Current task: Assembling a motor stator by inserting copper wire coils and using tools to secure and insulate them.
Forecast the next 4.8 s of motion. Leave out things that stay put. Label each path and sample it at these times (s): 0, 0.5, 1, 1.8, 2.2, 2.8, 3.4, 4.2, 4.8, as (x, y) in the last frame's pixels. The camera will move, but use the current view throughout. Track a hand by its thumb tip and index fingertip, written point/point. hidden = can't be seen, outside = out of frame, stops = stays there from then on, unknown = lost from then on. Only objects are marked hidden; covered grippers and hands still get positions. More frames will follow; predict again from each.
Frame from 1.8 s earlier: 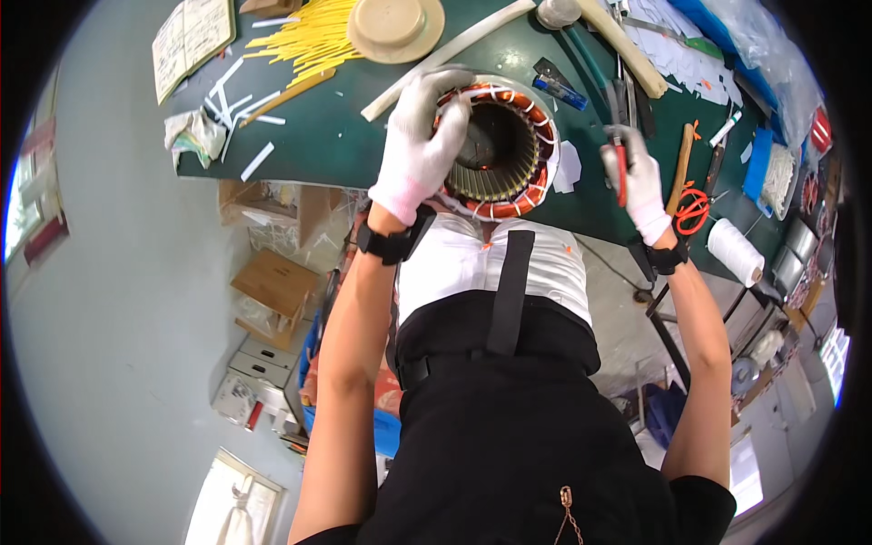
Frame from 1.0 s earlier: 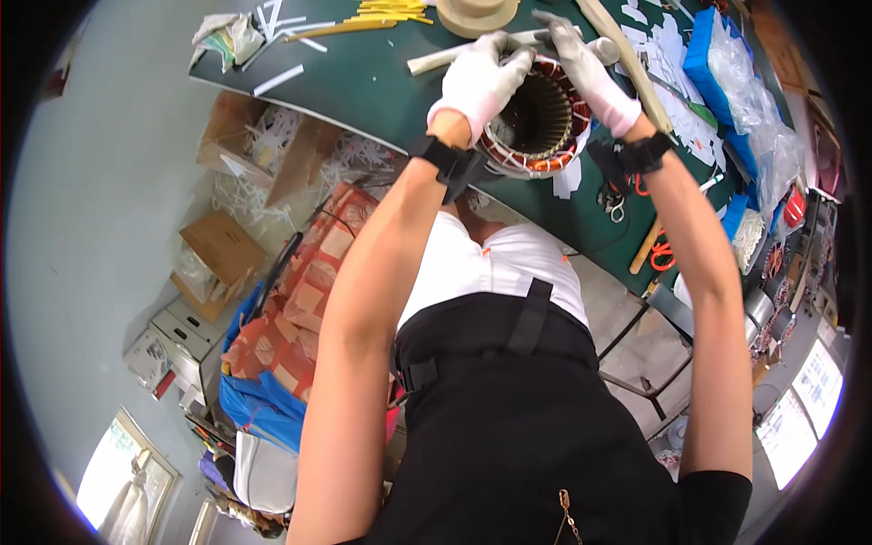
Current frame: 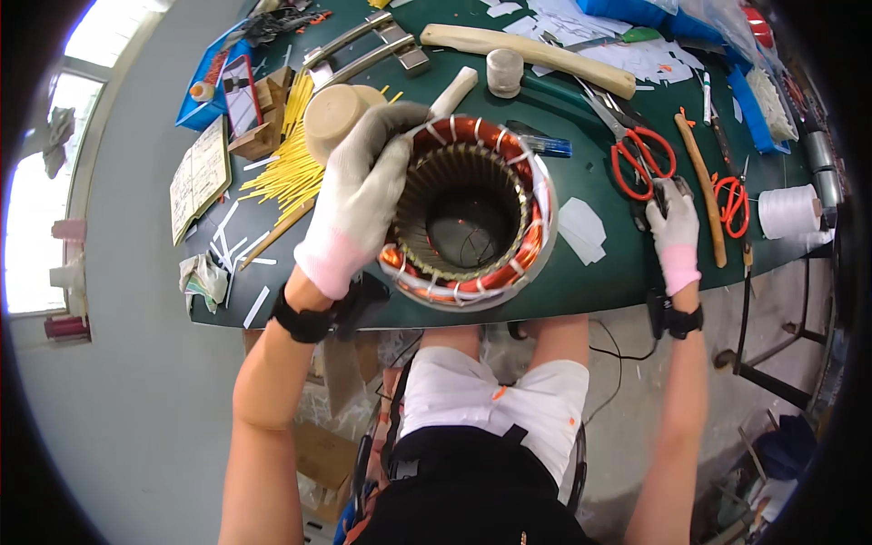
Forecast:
motor stator with copper windings: (466, 213) (477, 176) (465, 197) (476, 202) (472, 206) (475, 188) (474, 185) (453, 210) (458, 213)
needle-nose pliers: (657, 198) (676, 159) (641, 154) (595, 145) (588, 154) (595, 183) (606, 210) (531, 200) (546, 205)
left hand: (403, 140)/(425, 122) (420, 92)/(446, 72) (446, 107)/(472, 91) (455, 108)/(482, 96) (462, 107)/(501, 93) (438, 94)/(477, 79) (428, 97)/(456, 83) (428, 126)/(467, 107) (436, 124)/(479, 105)
right hand: (653, 202)/(658, 185) (693, 170)/(698, 169) (630, 184)/(624, 186) (588, 172)/(597, 167) (575, 171)/(591, 170) (585, 196)/(583, 207) (594, 240)/(605, 242) (556, 245)/(571, 240) (563, 249)/(577, 246)

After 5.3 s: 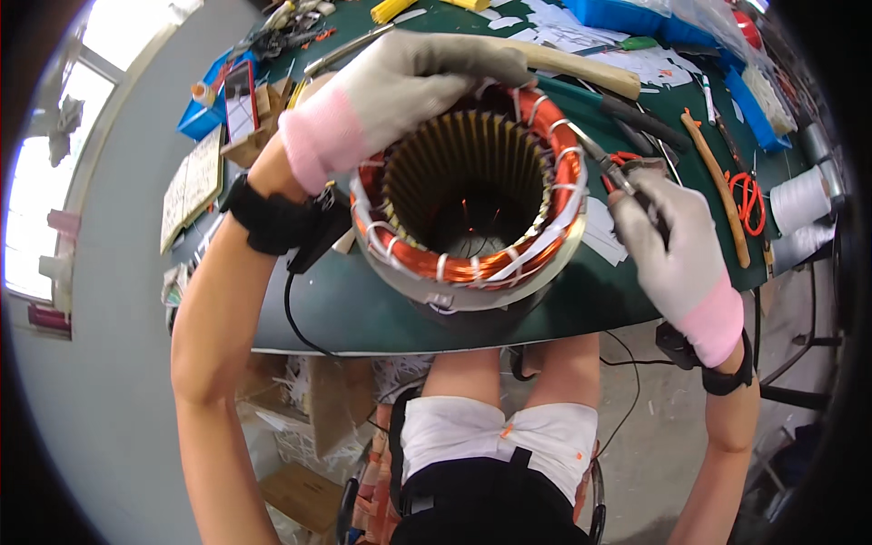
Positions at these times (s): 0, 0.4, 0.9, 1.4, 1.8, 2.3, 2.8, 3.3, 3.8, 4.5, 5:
motor stator with copper windings: (469, 195) (487, 197) (484, 192) (481, 183) (469, 206) (470, 206) (455, 200) (476, 198) (478, 191) stops
needle-nose pliers: (616, 174) (642, 171) (657, 165) (643, 186) (588, 241) (530, 232) (555, 205) (643, 184) (650, 138) hidden hidden
left hand: (467, 87)/(516, 78) (486, 87)/(547, 76) (451, 88)/(503, 68) (460, 78)/(497, 65) (484, 103)/(498, 107) (466, 105)/(475, 111) (463, 100)/(491, 102) (483, 88)/(548, 90) (435, 92)/(484, 63) (428, 82)/(470, 64) (431, 74)/(469, 54)
right hand: (616, 202)/(631, 220) (632, 197)/(634, 207) (659, 190)/(654, 208) (642, 220)/(652, 226) (594, 304)/(607, 272) (549, 314)/(558, 290) (561, 254)/(580, 255) (654, 208)/(658, 223) (653, 167)/(648, 181) (549, 121)/(580, 111) (548, 107)/(584, 99)

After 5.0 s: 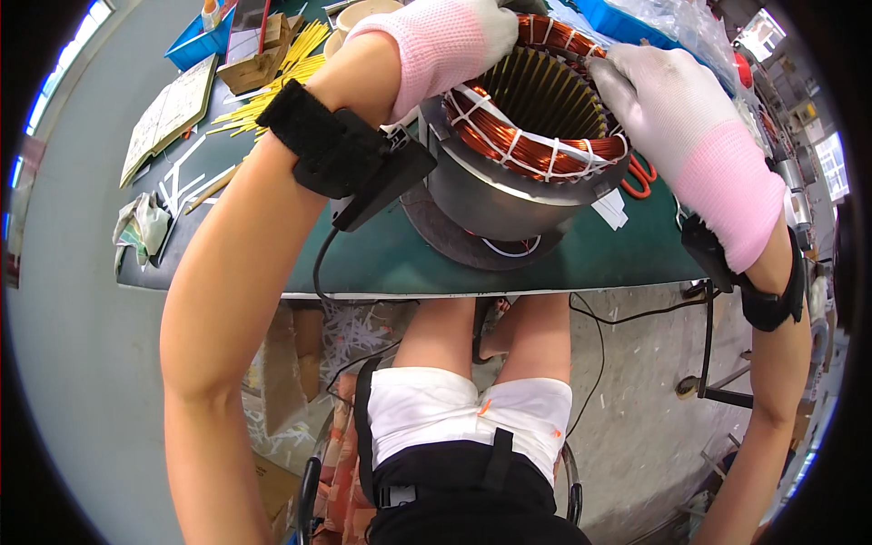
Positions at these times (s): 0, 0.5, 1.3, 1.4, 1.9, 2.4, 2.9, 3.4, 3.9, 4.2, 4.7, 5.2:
motor stator with copper windings: (525, 125) (515, 129) (509, 133) (509, 134) (492, 131) (499, 120) (505, 121) (490, 113) (544, 122) (531, 135) (534, 114) (527, 135)
needle-nose pliers: hidden (665, 151) (594, 160) (588, 165) (631, 168) (818, 320) (825, 349) (695, 232) (627, 193) (627, 228) (663, 195) (676, 188)
left hand: (512, 17)/(539, 16) (552, 40)/(565, 47) (518, 45)/(558, 56) (522, 47)/(562, 60) (510, 38)/(538, 41) (442, 24)/(451, 11) (436, 52)/(452, 16) (442, 34)/(444, 7) (525, 148)/(502, 154) (483, 198)/(448, 187) (592, 199)/(570, 192) (607, 217)/(589, 213)
right hand: (606, 72)/(627, 77) (657, 191)/(662, 190) (595, 200)/(607, 191) (593, 203)/(605, 198) (622, 205)/(627, 208) (801, 403)/(768, 427) unknown

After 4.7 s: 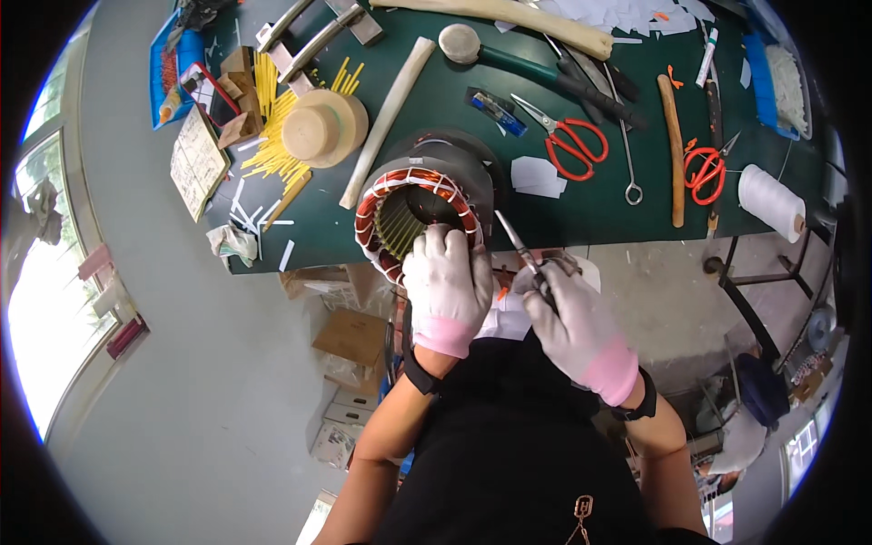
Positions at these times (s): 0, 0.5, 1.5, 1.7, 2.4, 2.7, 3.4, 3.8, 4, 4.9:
needle-nose pliers: (526, 258) (519, 263) (578, 257) (586, 237) (595, 177) (583, 195) (550, 242) (522, 280) (510, 293) (538, 282)
left hand: (476, 250)/(463, 243) (492, 254)/(475, 256) (479, 273)/(461, 274) (395, 232)/(363, 220) (400, 212)/(379, 179) (410, 223)/(381, 189) (392, 238)/(370, 198) (475, 265)/(457, 243) (468, 263)/(453, 248) (476, 269)/(462, 270)
right hand: (535, 294)/(539, 289) (528, 297)/(540, 296) (603, 282)/(593, 287) (601, 247)/(609, 243) (599, 171)/(606, 168) (630, 185)/(627, 159) (612, 199)/(617, 190) (530, 318)/(528, 303) (506, 334)/(510, 324) (552, 312)/(541, 314)

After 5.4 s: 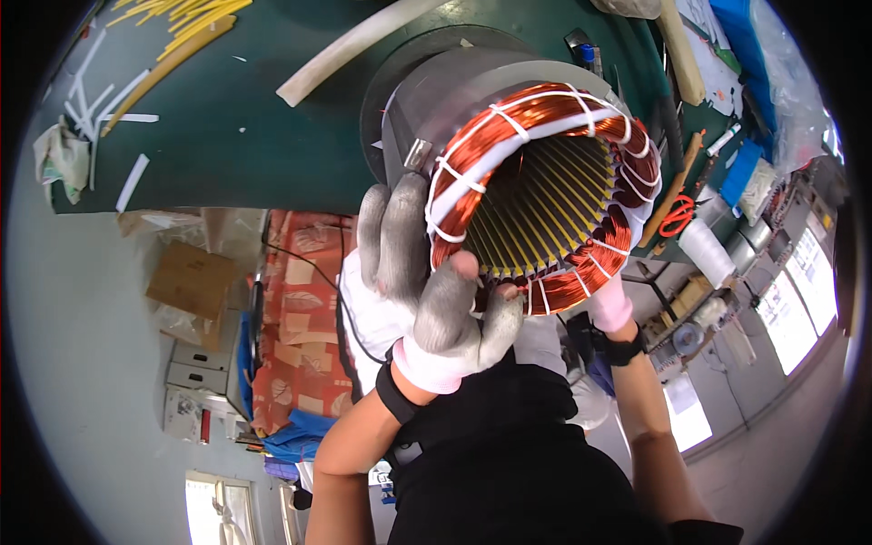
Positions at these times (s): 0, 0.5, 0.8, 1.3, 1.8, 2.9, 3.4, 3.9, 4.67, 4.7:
motor stator with copper windings: (525, 184) (534, 179) (534, 180) (504, 169) (479, 145) (470, 84) (480, 52) (433, 95) (481, 96) (476, 106)
needle-nose pliers: hidden hidden hidden (569, 165) (641, 180) (663, 214) stops
left hand: (506, 279)/(464, 234) (519, 272)/(528, 277) (508, 272)/(517, 260) (426, 255)/(401, 194) (346, 236)/(284, 153) (597, 173)/(549, 165) (645, 88)/(573, 69) (565, 164)/(509, 137) (418, 209)/(430, 176) (417, 211)/(426, 179)
right hand: (580, 229)/(573, 205) (579, 198)/(565, 176) (579, 199)/(564, 179) (541, 179)/(546, 181) (623, 188)/(625, 183) (532, 164)/(527, 151) (557, 145)/(542, 126) (551, 102)/(497, 90) (439, 232)/(480, 196) (435, 250)/(471, 213)

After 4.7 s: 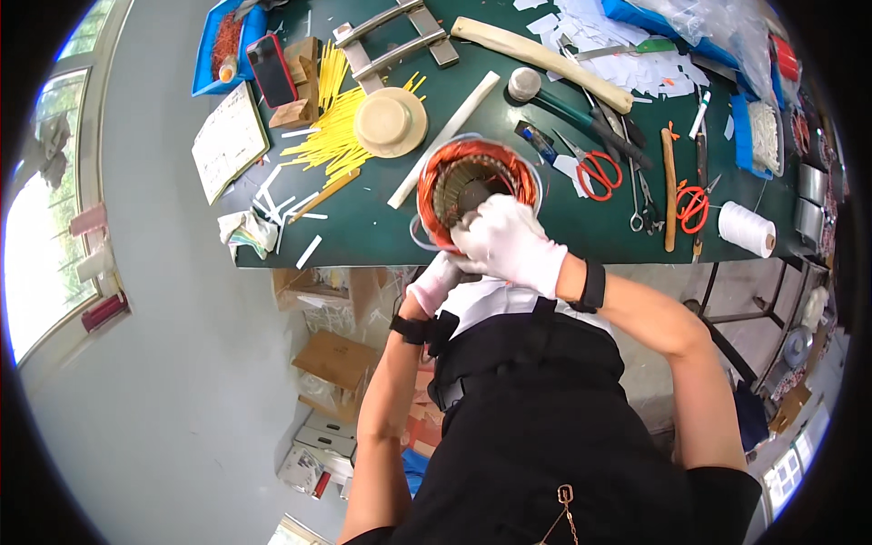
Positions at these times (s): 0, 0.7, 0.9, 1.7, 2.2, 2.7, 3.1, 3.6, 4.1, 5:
motor stator with copper windings: (478, 192) (484, 221) (484, 221) (485, 212) (484, 219) (484, 219) (488, 218) (466, 221) stops
round beige forming plug: (391, 121) (391, 121) (391, 121) (391, 121) (391, 121) (391, 121) (391, 126) (526, 164) (484, 232) (463, 235)
left hand: (473, 261)/(478, 244) (492, 221)/(492, 212) (445, 250)/(446, 263) (451, 213)/(431, 162) (364, 274)/(372, 262) (480, 211)/(448, 178) (478, 198)/(478, 187) (366, 172)/(390, 161) (372, 199)/(392, 205) (560, 298)/(566, 282)
right hand: (459, 261)/(471, 239) (626, 226)/(610, 199) (594, 231)/(599, 183) (475, 173)/(450, 154) (638, 135)/(636, 147) (701, 48)/(697, 43) (395, 145)/(374, 109) (560, 199)/(550, 113) (505, 267)/(486, 223) (503, 225)/(499, 208)

